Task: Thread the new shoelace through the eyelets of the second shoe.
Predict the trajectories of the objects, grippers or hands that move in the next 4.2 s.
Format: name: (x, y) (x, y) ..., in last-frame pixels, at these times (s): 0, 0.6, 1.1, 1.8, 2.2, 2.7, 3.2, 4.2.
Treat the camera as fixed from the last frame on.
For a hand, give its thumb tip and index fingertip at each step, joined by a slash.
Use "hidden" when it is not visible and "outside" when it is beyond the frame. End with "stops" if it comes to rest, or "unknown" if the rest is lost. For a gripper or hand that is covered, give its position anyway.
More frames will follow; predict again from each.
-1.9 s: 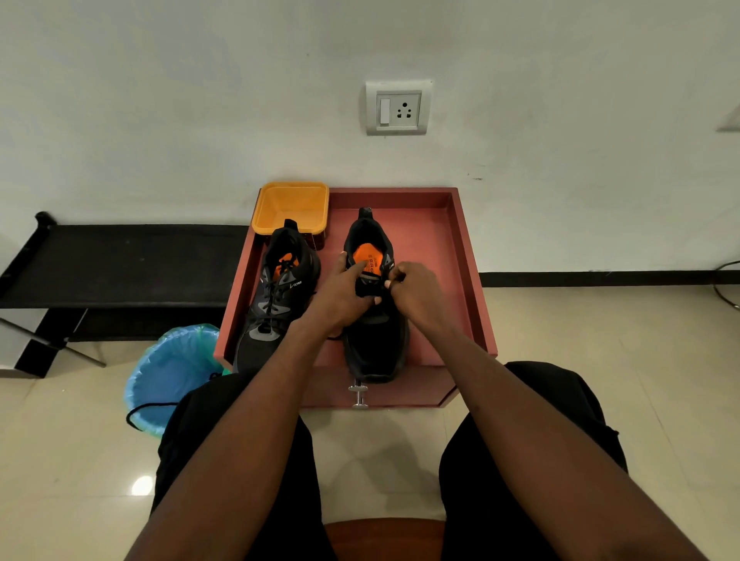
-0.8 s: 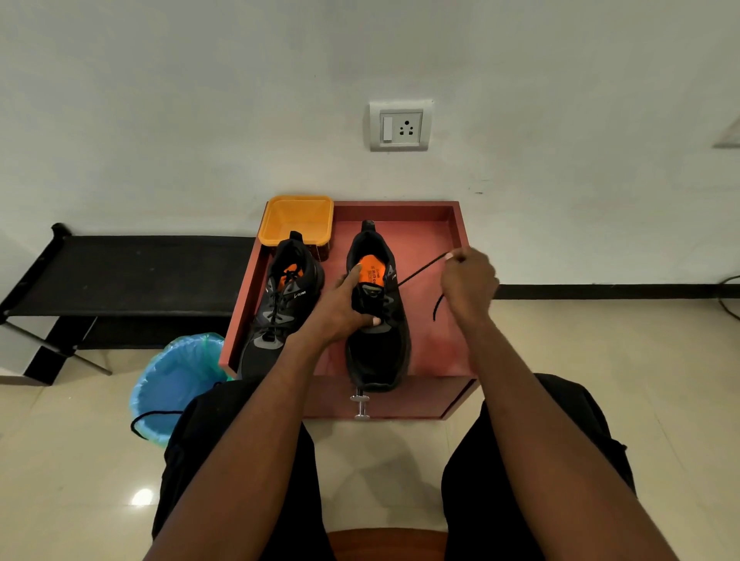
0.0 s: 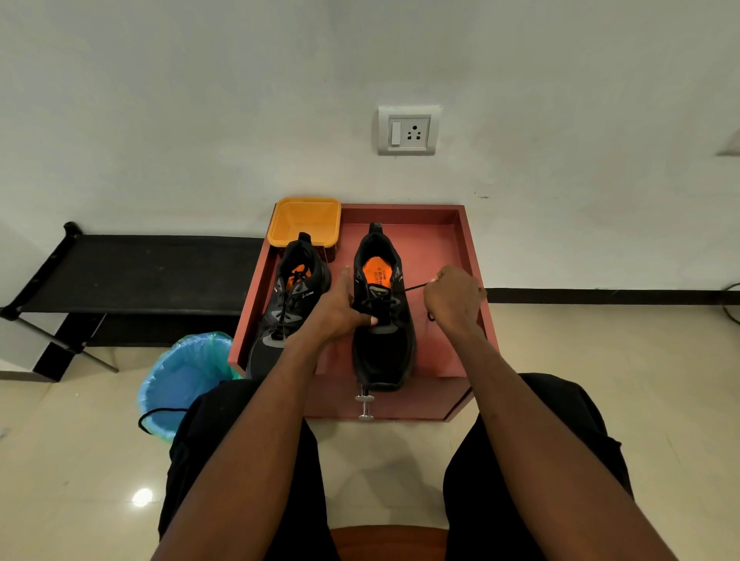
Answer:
black shoelace: (405, 290) (384, 296) (379, 315) (396, 297) (382, 293) (388, 296) (388, 295) (394, 294)
left hand: (376, 319)/(352, 267) (341, 291)/(331, 304) (364, 350)/(364, 356) (362, 268)/(364, 263) (317, 282)/(312, 266) (378, 268)/(382, 267) (382, 264)/(382, 265) (384, 284)/(389, 296)
right hand: (436, 288)/(434, 285) (419, 296)/(412, 302) (355, 305)/(354, 314) (410, 242)/(409, 238) (422, 271)/(420, 269) (397, 267)/(395, 269) (395, 259)/(393, 273) (403, 294)/(398, 289)

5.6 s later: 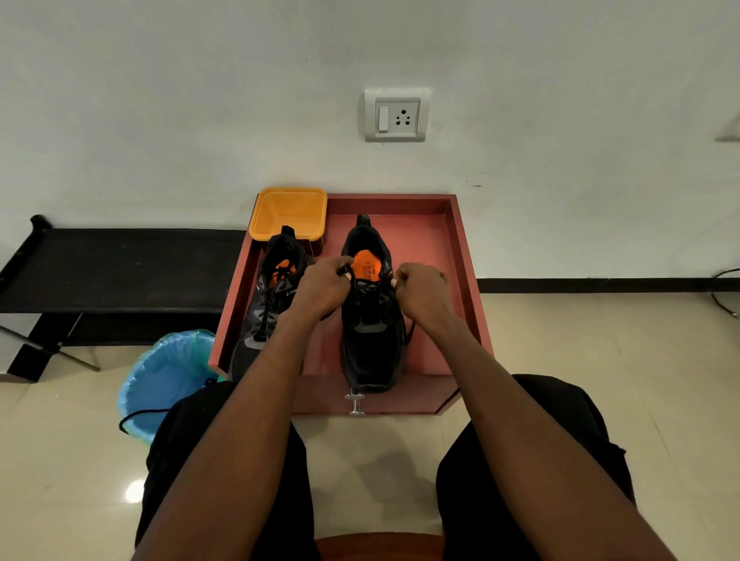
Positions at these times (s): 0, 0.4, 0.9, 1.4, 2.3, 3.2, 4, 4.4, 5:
black shoelace: (377, 291) (393, 280) (386, 282) (375, 290) (382, 284) (367, 296) (360, 293) (361, 294) (348, 283)
left hand: (343, 274)/(349, 255) (344, 273)/(352, 257) (353, 276)/(349, 254) (345, 277)/(331, 251) (306, 279)/(313, 278) (347, 267)/(341, 281) (341, 286)/(347, 284) (346, 284)/(347, 285) (247, 255)/(244, 248)
right hand: (408, 280)/(402, 281) (456, 262)/(456, 240) (420, 273)/(416, 269) (389, 302)/(409, 288) (448, 271)/(445, 264) (362, 278)/(355, 282) (358, 281)/(357, 278) (358, 281)/(356, 276) (381, 270)/(368, 269)

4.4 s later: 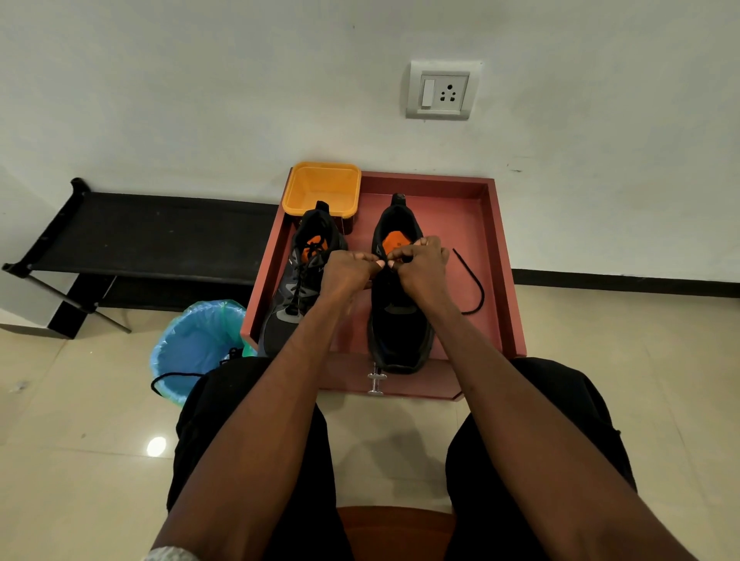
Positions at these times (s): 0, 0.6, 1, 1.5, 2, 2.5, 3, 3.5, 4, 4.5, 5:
black shoelace: (393, 275) (383, 263) (395, 271) (398, 271) (400, 270) (410, 268) (412, 258) (399, 273) (394, 268) stops
left hand: (379, 264)/(380, 265) (285, 228)/(282, 221) (364, 261)/(368, 262) (357, 259)/(354, 234) (358, 265)/(357, 273) (381, 254)/(386, 247) (356, 256)/(365, 250) (385, 259)/(388, 260) (361, 248)/(367, 250) (371, 259)/(378, 252) (375, 254)/(379, 254)
right hand: (391, 262)/(389, 257) (415, 252)/(402, 250) (408, 254)/(401, 252) (427, 262)/(415, 240) (437, 265)/(429, 267) (432, 255)/(413, 238) (480, 248)/(477, 256) (397, 262)/(396, 257) (404, 245)/(393, 246) (396, 250)/(385, 246) (397, 249)/(388, 250)

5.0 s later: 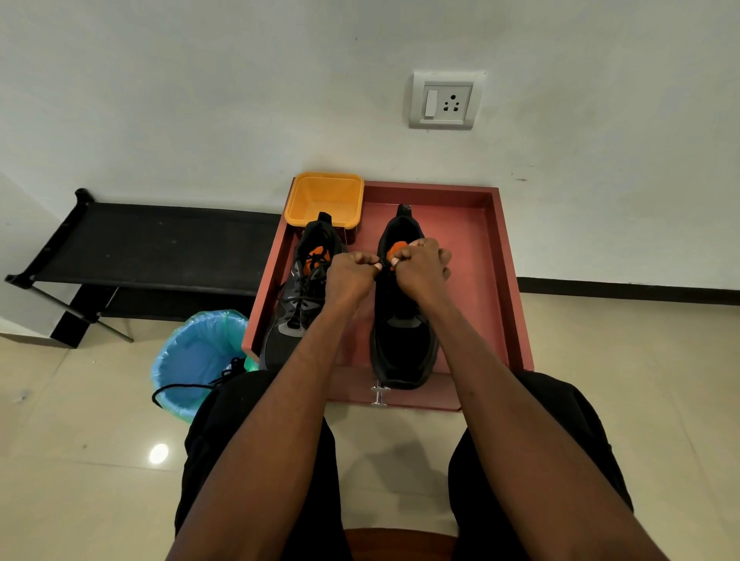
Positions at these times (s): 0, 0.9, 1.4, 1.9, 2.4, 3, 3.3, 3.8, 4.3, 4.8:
black shoelace: (393, 280) (398, 278) (387, 268) (395, 275) (395, 279) (388, 278) (403, 278) (404, 269) (408, 277) (410, 279)
left hand: (378, 266)/(382, 266) (373, 268)/(376, 274) (326, 257)/(334, 249) (356, 267)/(362, 271) (377, 296)/(367, 279) (402, 349)/(395, 353) (385, 278)/(385, 249) (369, 251)/(376, 256) (409, 255)/(402, 227) (413, 248)/(421, 250)
right hand: (400, 261)/(391, 262) (410, 260)/(411, 275) (413, 257)/(412, 271) (415, 251)/(413, 248) (414, 280)/(413, 288) (391, 288)/(390, 291) (414, 254)/(408, 248) (473, 232)/(464, 221) (430, 254)/(437, 255) (425, 242)/(427, 256)

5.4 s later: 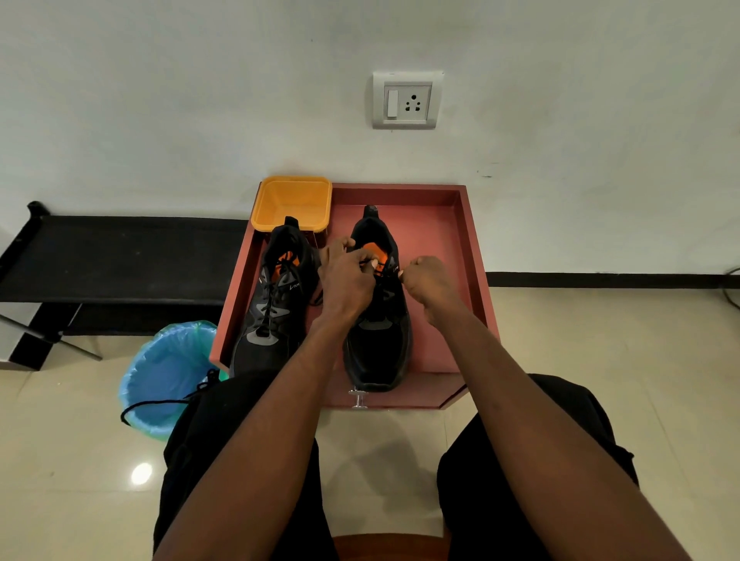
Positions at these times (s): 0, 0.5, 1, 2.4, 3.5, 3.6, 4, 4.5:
black shoelace: (380, 282) (383, 282) (382, 281) (394, 270) (373, 291) stops
left hand: (371, 260)/(375, 254) (379, 259)/(381, 257) (375, 260)/(377, 275) (382, 293)/(336, 244) (360, 312)/(358, 317) (358, 309)/(356, 316) (352, 308)/(352, 313) (350, 308)/(353, 319)
right hand: (406, 278)/(403, 280) (402, 286)/(388, 286) (398, 281)/(387, 285) (473, 252)/(471, 241) (387, 315)/(384, 318) (395, 313)/(391, 315) (404, 310)/(401, 312) (403, 310)/(403, 321)

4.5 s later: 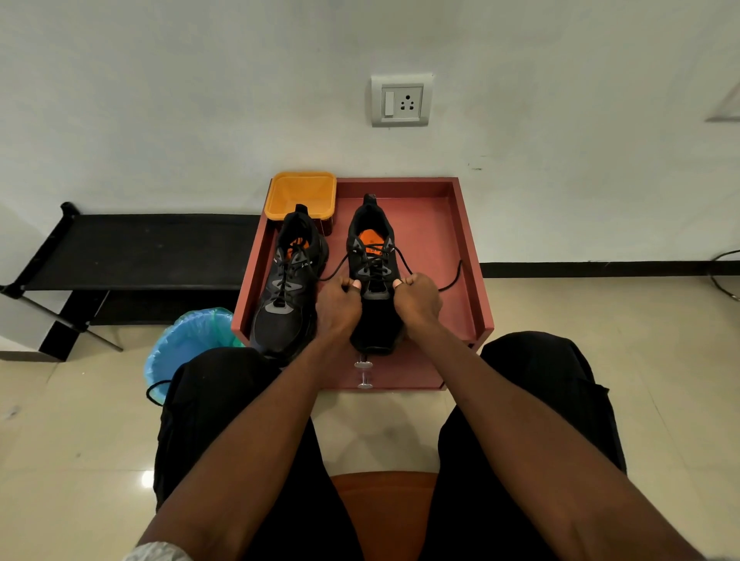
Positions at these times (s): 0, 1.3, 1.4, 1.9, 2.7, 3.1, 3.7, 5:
left hand: (355, 282)/(357, 291) (347, 273)/(348, 276) (358, 274)/(354, 278) (347, 275)/(349, 281) (347, 283)/(348, 285) (352, 276)/(355, 270) (346, 267)/(349, 269) (349, 268)/(351, 276)
right hand: (403, 284)/(402, 292) (396, 278)/(395, 277) (385, 274)/(392, 280) (397, 276)/(394, 282) (394, 277)/(394, 282) (384, 275)/(379, 272) (398, 272)/(391, 270) (387, 271)/(389, 278)

